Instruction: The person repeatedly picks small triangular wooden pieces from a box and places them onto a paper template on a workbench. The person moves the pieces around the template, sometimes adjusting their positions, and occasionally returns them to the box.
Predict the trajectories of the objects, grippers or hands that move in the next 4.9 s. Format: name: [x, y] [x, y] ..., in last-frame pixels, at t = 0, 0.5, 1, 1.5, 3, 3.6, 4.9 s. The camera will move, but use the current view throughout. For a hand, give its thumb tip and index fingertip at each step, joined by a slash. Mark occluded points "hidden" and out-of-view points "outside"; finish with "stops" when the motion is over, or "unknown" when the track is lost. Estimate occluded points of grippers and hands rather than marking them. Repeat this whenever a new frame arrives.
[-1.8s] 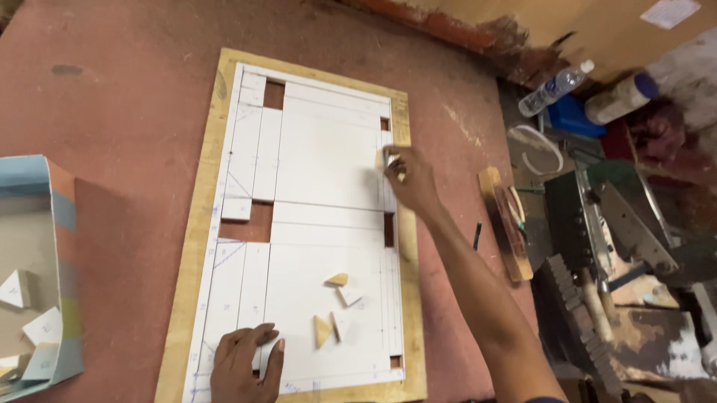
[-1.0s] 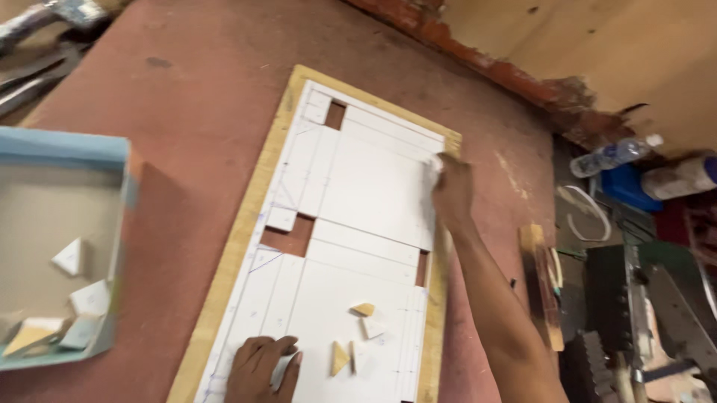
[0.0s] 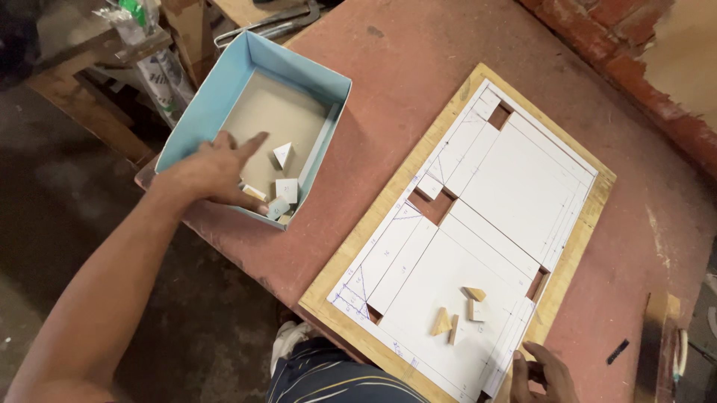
white-faced square wooden block: [287, 190] [276, 163] [259, 145] hidden [414, 208] [410, 215] [410, 215]
left hand: [264, 216]/[266, 134] [275, 194]/[284, 149] [271, 169]/[278, 134] [413, 317]/[441, 293] [350, 267]/[350, 249] [348, 263]/[349, 247] [291, 204]/[293, 162]
right hand: [519, 354]/[531, 346] [503, 355]/[512, 345] [501, 369]/[512, 359] [417, 346]/[431, 313] [410, 221]/[420, 202] [425, 231]/[424, 213] [471, 348]/[495, 321]

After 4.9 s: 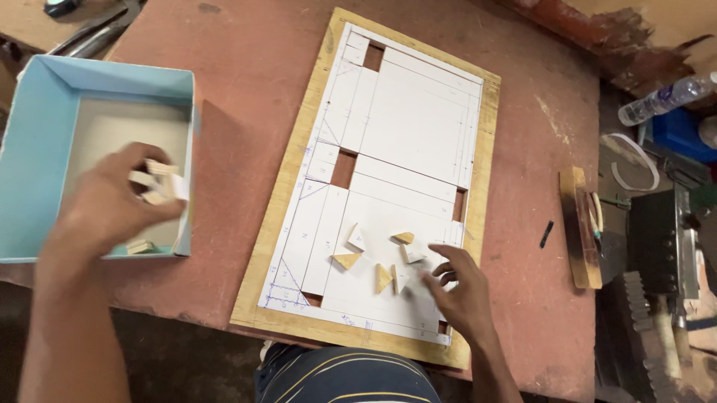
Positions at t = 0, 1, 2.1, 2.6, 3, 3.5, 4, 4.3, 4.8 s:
white-faced wooden triangle: [400, 279] hidden [417, 279] [414, 272] hidden hidden hidden hidden [423, 278]
white-faced wooden triangle: [383, 278] [383, 278] [367, 280] [364, 277] stops
white-faced wooden triangle: [356, 237] [356, 237] [356, 237] [350, 240] [345, 242] [339, 245] [349, 249] stops
white-faced wooden triangle: [345, 261] [345, 261] [345, 261] [345, 261] [352, 236] [354, 224] stops
left hand: [182, 214]/[165, 167] [379, 303]/[374, 255] [358, 278]/[354, 278] [378, 262]/[380, 238] [362, 242]/[363, 223] [339, 233]/[338, 234] [348, 242]/[346, 237] [348, 243]/[345, 236] [354, 256]/[351, 235]
right hand: [418, 276]/[432, 242] [418, 290]/[423, 264] [412, 300]/[418, 276] [403, 272]/[408, 250] [395, 266]/[404, 247] [412, 262]/[412, 248] [404, 264]/[406, 253] [413, 260]/[415, 248] [442, 269]/[443, 259]

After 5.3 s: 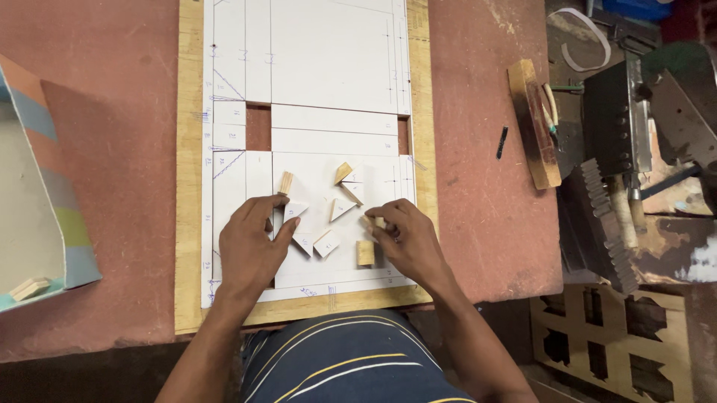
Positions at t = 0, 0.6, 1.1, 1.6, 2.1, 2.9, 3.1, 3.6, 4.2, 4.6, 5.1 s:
small wooden wedge: [343, 171] [343, 171] [343, 171] [343, 171] [343, 171] [343, 171] [343, 171] [343, 171] [363, 184] [379, 195] [400, 235]
white-faced rectangular wooden block: [365, 253] [365, 253] [386, 246] [457, 202] [425, 150] [404, 128] stops
left hand: [296, 224]/[284, 202] [297, 223]/[286, 201] [298, 222]/[286, 202] [296, 222]/[285, 201] [296, 223]/[286, 203] [295, 224]/[284, 204] [296, 223]/[285, 203] [295, 225]/[285, 204] [296, 227]/[284, 205] [298, 227]/[284, 203] [229, 212]/[229, 205]
right hand: [373, 231]/[372, 213] [384, 251]/[388, 225] [396, 251]/[387, 229] [444, 210]/[458, 188] [415, 165]/[429, 137] [409, 141]/[401, 134] [385, 161]/[379, 146] [356, 201]/[356, 162] [357, 175]/[343, 164] [377, 190]/[376, 180] [400, 242]/[406, 234]

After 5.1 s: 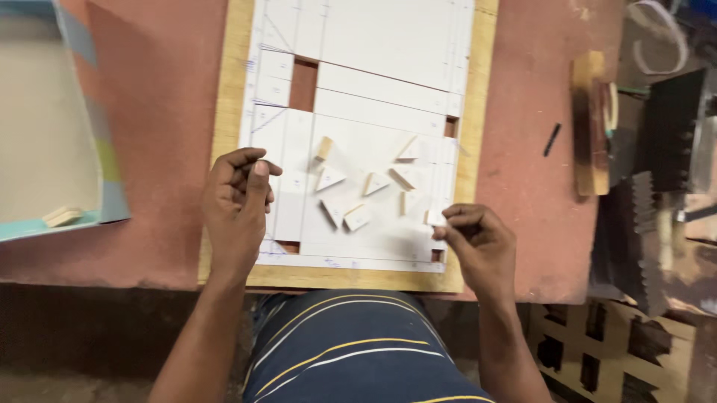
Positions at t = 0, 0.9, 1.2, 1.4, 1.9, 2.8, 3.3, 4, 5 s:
small wooden wedge: [436, 218] [298, 239] [286, 243] [285, 247] [286, 248] hidden hidden hidden [293, 250]
left hand: [267, 166]/[265, 159] [290, 262]/[274, 236] [219, 229]/[206, 213] [214, 223]/[207, 207] [214, 225]/[209, 209] [286, 263]/[284, 242] [291, 257]/[286, 243] [307, 228]/[306, 210] [288, 259]/[291, 243]
right hand: [435, 226]/[442, 218] [299, 249]/[289, 228] [290, 254]/[290, 237] [290, 260]/[283, 242] [286, 260]/[280, 242] [370, 245]/[367, 233] [399, 235]/[400, 226] [441, 227]/[443, 219] [431, 223]/[434, 216]

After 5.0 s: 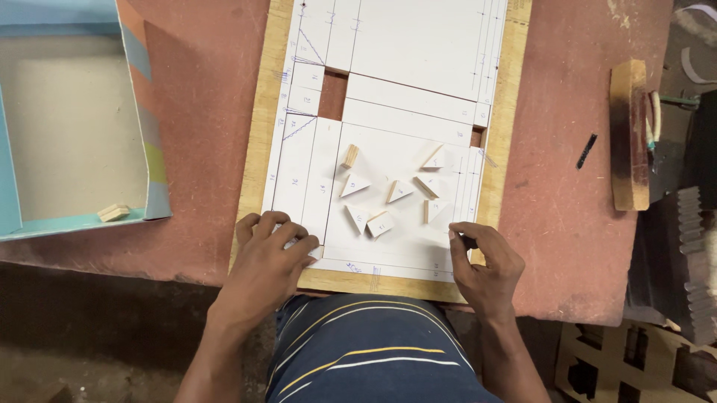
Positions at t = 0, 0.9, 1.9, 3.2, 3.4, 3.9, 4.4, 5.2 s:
white-faced wooden triangle: [432, 210] [432, 210] [425, 224] hidden hidden hidden hidden [435, 231]
white-faced wooden triangle: [354, 186] [354, 186] hidden [350, 159] [348, 164] [351, 171] [347, 152] hidden
white-faced wooden triangle: [351, 157] [351, 157] [359, 159] [337, 163] [341, 161] [346, 166] [344, 142] hidden
left hand: [311, 261]/[314, 245] [353, 247]/[355, 212] [352, 175]/[361, 129] [347, 185]/[337, 144] [352, 184]/[346, 142] [357, 186]/[356, 148] [356, 164]/[352, 126] [346, 124]/[350, 94]
right hand: [453, 232]/[457, 226] [446, 231]/[455, 204] [426, 236]/[434, 216] [359, 173]/[360, 148] [370, 166]/[359, 153] [371, 179]/[362, 170] [386, 201]/[386, 183] [450, 239]/[454, 223]

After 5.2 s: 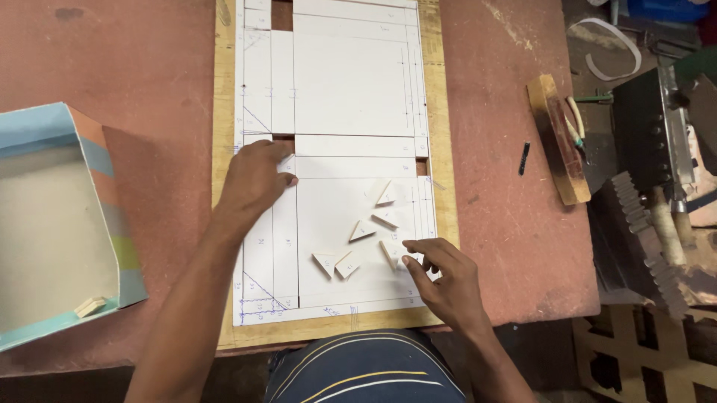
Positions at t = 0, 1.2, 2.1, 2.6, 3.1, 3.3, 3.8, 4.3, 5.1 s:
white-faced wooden triangle: [393, 253] [393, 253] [393, 253] [325, 264] [312, 267] [312, 266] [317, 267] stops
white-faced wooden triangle: [325, 264] hidden [308, 253] [309, 268] [307, 272] [306, 271] [310, 272] [314, 277] [313, 278]
left hand: [294, 178]/[292, 152] [321, 279]/[336, 252] [314, 260]/[314, 237] [316, 287]/[306, 253] [313, 284]/[309, 247] [316, 284]/[308, 248] [323, 281]/[315, 249] [315, 289]/[318, 244] [321, 283]/[316, 252]
right hand: [406, 259]/[406, 243] [372, 273]/[366, 250] [408, 253]/[405, 233] [327, 282]/[330, 255] [327, 275]/[319, 247] [330, 274]/[320, 248] [338, 266]/[327, 245] [382, 271]/[380, 255] [398, 265]/[398, 256]

